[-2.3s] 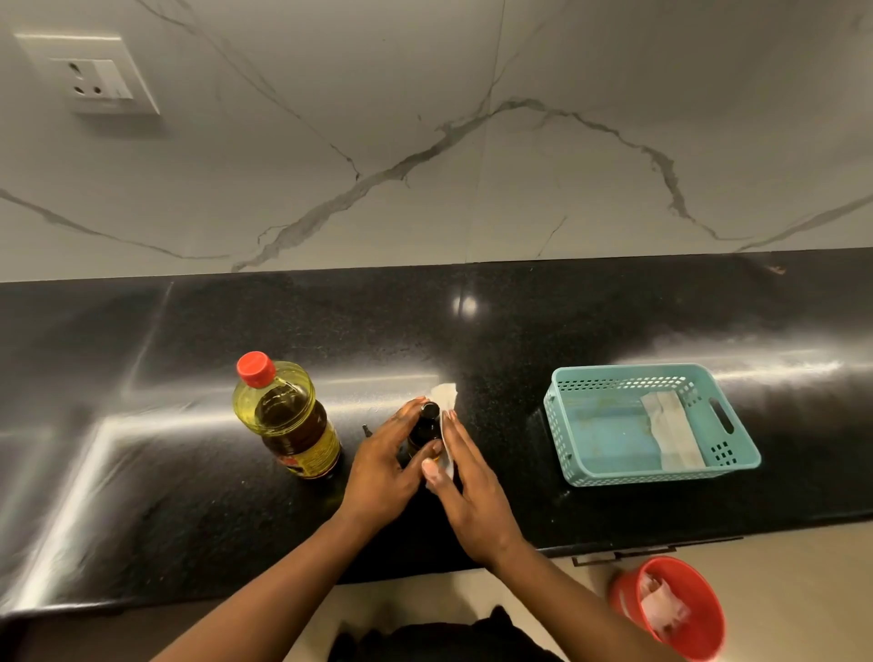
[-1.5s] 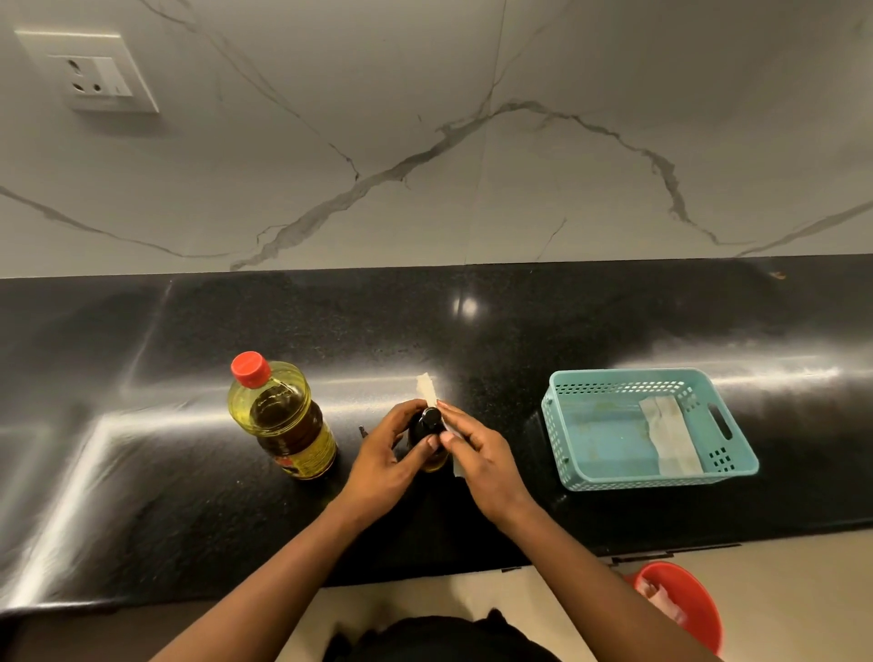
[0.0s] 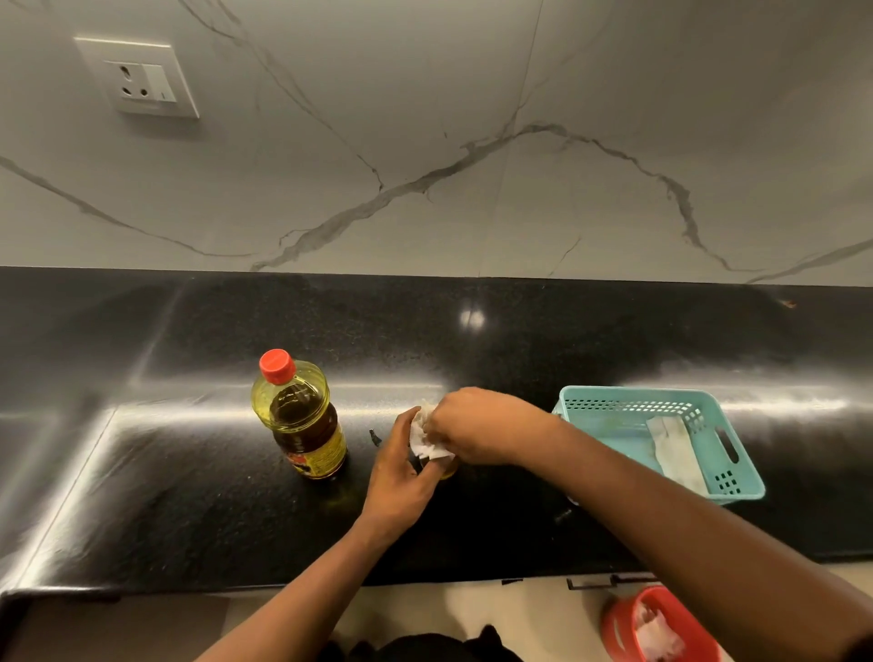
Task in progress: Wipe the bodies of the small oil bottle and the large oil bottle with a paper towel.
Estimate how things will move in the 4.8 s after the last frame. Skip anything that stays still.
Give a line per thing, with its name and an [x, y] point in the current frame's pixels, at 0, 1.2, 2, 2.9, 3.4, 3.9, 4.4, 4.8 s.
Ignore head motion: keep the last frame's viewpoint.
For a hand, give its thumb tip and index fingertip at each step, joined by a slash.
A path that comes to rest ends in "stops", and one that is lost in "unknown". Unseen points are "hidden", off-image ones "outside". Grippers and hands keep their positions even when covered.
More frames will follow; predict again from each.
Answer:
small oil bottle with black cap: [431, 457] [442, 441] [442, 445] [440, 408] [432, 395] [435, 396] [447, 416] [441, 417]
white paper towel: [427, 435] [461, 431] [465, 448] [446, 443] [466, 417] [461, 444] [479, 445] [467, 451]
left hand: [445, 455]/[434, 412] [447, 448]/[446, 413] [460, 467]/[453, 417] [443, 440]/[452, 370] [440, 427]/[445, 354] [439, 428]/[448, 352] [434, 442]/[471, 369] [430, 447]/[470, 373]
right hand: [450, 448]/[447, 446] [467, 458]/[456, 420] [462, 456]/[442, 442] [461, 411]/[428, 407] [512, 407]/[473, 396] [469, 406]/[451, 382] [464, 418]/[419, 415] [455, 430]/[423, 427]

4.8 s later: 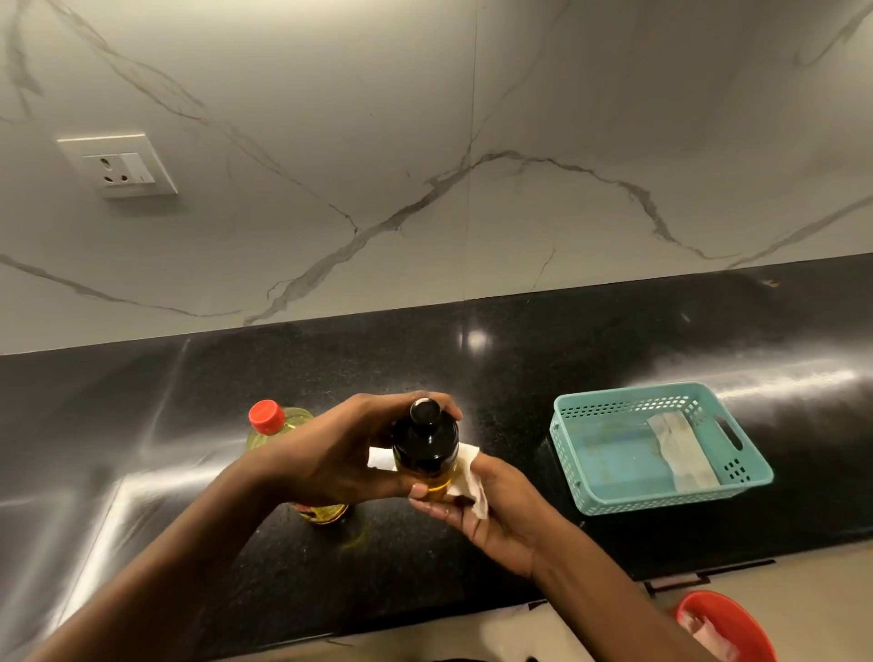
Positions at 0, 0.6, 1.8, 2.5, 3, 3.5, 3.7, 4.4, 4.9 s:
small oil bottle with black cap: [427, 445] [425, 403] [434, 395] [395, 413] [420, 405] [443, 358] [451, 354] [447, 363] [447, 363]
white paper towel: [465, 475] [470, 455] [464, 452] [443, 505] [475, 548] [475, 548] [475, 548] [475, 548] [431, 514]
left hand: [420, 476]/[450, 398] [445, 431]/[420, 371] [441, 422]/[418, 348] [408, 436]/[382, 375] [436, 430]/[417, 379] [459, 380]/[440, 342] [464, 377]/[448, 340] [447, 391]/[411, 350] [283, 439]/[245, 414]
right hand: [447, 456]/[416, 457] [462, 425]/[432, 413] [473, 401]/[423, 406] [460, 516]/[442, 501] [475, 470]/[459, 431] [448, 382]/[449, 351] [451, 379]/[454, 353] [456, 445]/[456, 415] [436, 499]/[418, 483]

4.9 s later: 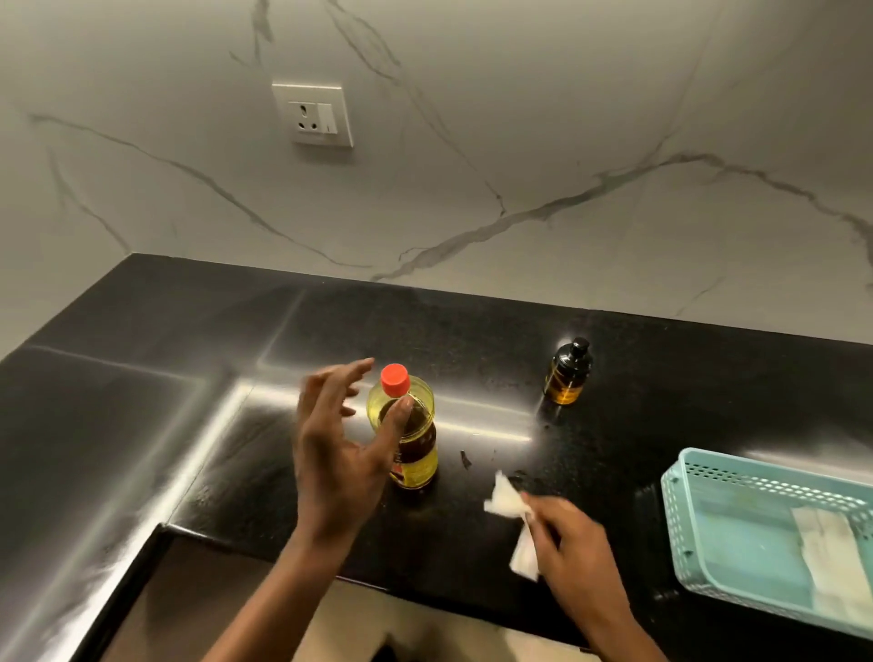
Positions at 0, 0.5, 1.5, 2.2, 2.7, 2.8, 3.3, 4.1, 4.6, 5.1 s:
large oil bottle with red cap: [406, 433] [398, 445] [394, 431] [400, 430] [400, 435] [399, 435] [397, 436] [397, 437] [389, 432] [375, 421]
white paper towel: [517, 523] [354, 388] [406, 394] [413, 356] [381, 363] [403, 373] [418, 423] [418, 450] [413, 433] [417, 425]
left hand: [406, 405]/[377, 371] [410, 410]/[400, 392] [406, 401]/[399, 364] [396, 402]/[403, 359] [390, 399]/[391, 357] [392, 400]/[390, 357] [399, 404]/[396, 365] [411, 399]/[411, 380] [375, 384]/[382, 372] [343, 365]/[355, 353]
right hand: [524, 509]/[510, 486] [386, 396]/[377, 390] [401, 440]/[417, 386] [422, 360]/[389, 367] [408, 344]/[372, 373] [418, 348]/[379, 380] [420, 401]/[402, 381] [420, 463]/[429, 404] [421, 444]/[422, 405] [422, 443]/[418, 399]

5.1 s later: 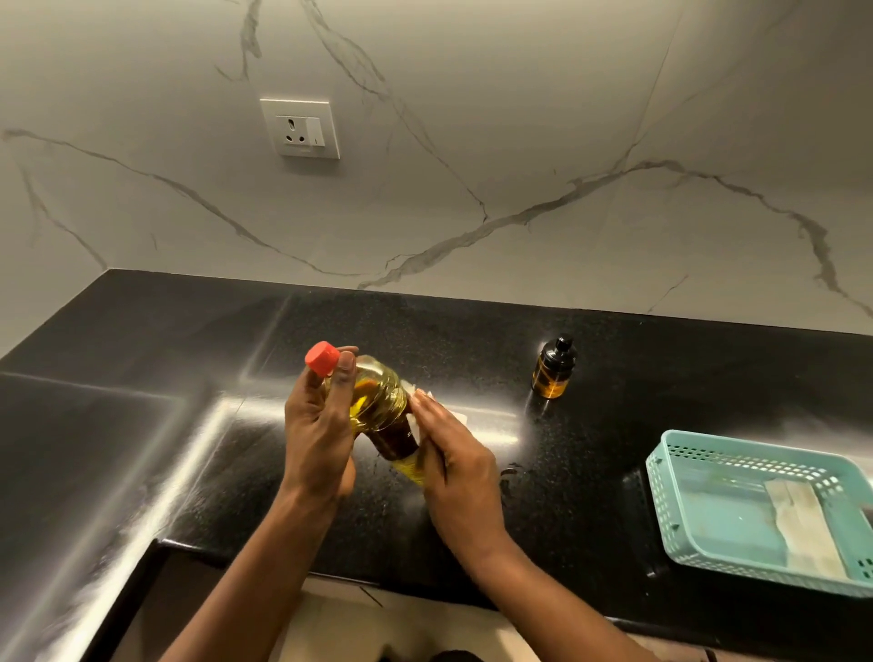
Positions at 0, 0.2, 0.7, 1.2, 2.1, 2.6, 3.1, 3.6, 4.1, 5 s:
large oil bottle with red cap: [382, 415] [389, 420] [395, 431] [387, 412] [400, 416] [411, 441] [398, 440] [416, 427] [400, 416] [407, 433]
white paper towel: [421, 418] [459, 460] [473, 494] [449, 484] [458, 489] [471, 437] [474, 501] [476, 517] [475, 427] [489, 454]
left hand: [351, 362]/[360, 351] [338, 352]/[350, 344] [336, 359]/[354, 351] [327, 349]/[338, 340] [341, 360]/[366, 338] [366, 376]/[384, 358] [351, 368]/[376, 349] [355, 357]/[377, 345] [340, 352]/[359, 344] [351, 358]/[374, 338]
right hand: [426, 436]/[421, 393] [467, 455]/[460, 427] [467, 474]/[441, 481] [488, 440]/[444, 444] [489, 430]/[442, 445] [479, 424]/[460, 404] [471, 453]/[439, 475] [480, 447]/[448, 460] [469, 414]/[446, 443] [431, 383]/[406, 408]

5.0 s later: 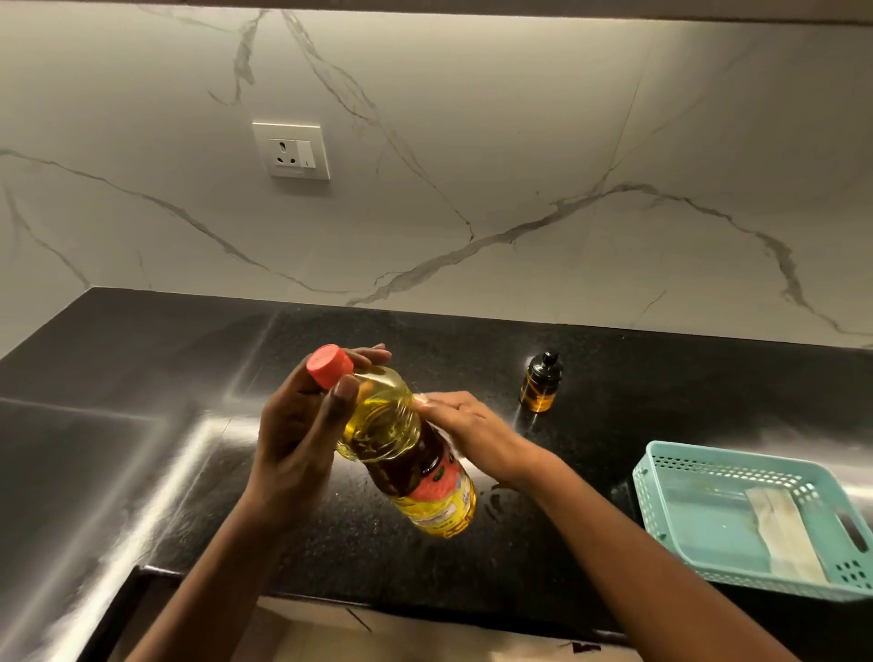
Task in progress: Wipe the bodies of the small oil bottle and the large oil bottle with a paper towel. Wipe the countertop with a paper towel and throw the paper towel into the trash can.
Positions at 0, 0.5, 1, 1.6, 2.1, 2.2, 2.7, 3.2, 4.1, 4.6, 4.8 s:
large oil bottle with red cap: [400, 448] [409, 429] [425, 408] [450, 352] [456, 347] stops
white paper towel: [480, 468] [487, 481] [497, 501] [581, 484] [543, 488] [546, 489] [457, 543] [352, 515] [339, 501] [419, 538] [528, 555]
left hand: [345, 374]/[367, 355] [361, 367]/[381, 347] [401, 351]/[410, 335] [463, 302]/[456, 301] [474, 300]/[463, 299] [478, 300]/[466, 299] [405, 374]/[403, 365] [344, 426]/[352, 427] [351, 428]/[362, 424] [368, 444]/[377, 439] [370, 437]/[377, 434]
right hand: [422, 398]/[398, 423] [470, 451]/[435, 463] [502, 480]/[472, 485] [609, 464]/[600, 452] [529, 513]/[546, 471] [518, 514]/[549, 473] [453, 584]/[486, 519] [319, 566]/[365, 498] [337, 529]/[373, 477] [398, 584]/[425, 530] [505, 601]/[534, 549]

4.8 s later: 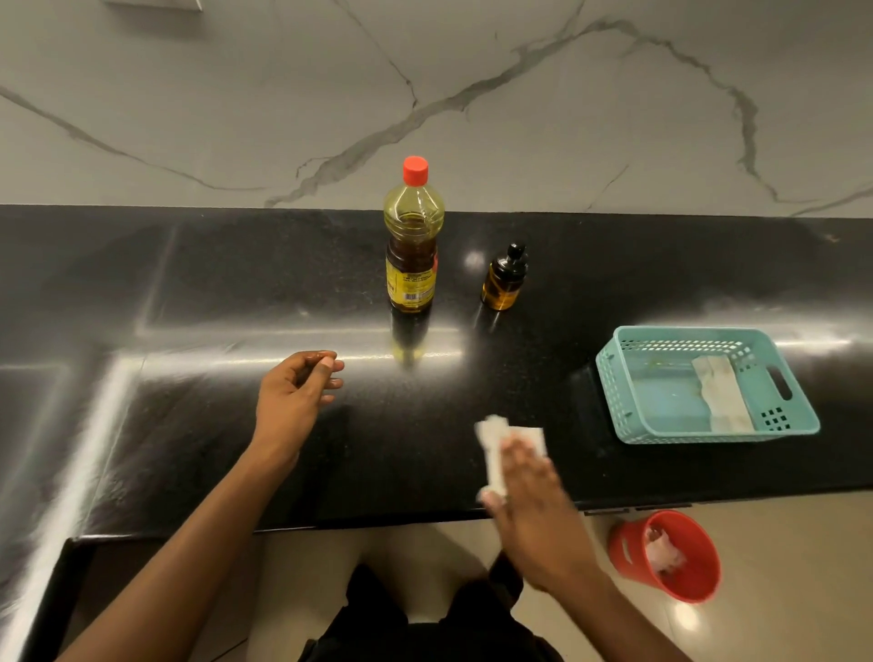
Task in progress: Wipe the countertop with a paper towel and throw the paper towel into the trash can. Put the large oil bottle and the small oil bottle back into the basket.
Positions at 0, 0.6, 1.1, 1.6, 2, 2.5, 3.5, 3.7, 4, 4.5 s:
white paper towel: [506, 450] [189, 466] [429, 390] [756, 492] outside [847, 590] [811, 573] hidden hidden hidden
left hand: [326, 361]/[333, 356] [272, 364]/[278, 354] [402, 380]/[403, 357] [734, 479]/[756, 472] outside [837, 585]/[851, 586] [776, 573]/[808, 576] [833, 557]/[864, 560] outside [563, 360]/[546, 318]
right hand: [488, 495]/[510, 444] [218, 518]/[213, 470] [450, 385]/[435, 377] [765, 517]/[770, 492] outside [843, 597]/[847, 593] [828, 611]/[830, 595] [855, 574]/[857, 558] outside [654, 379]/[659, 351]

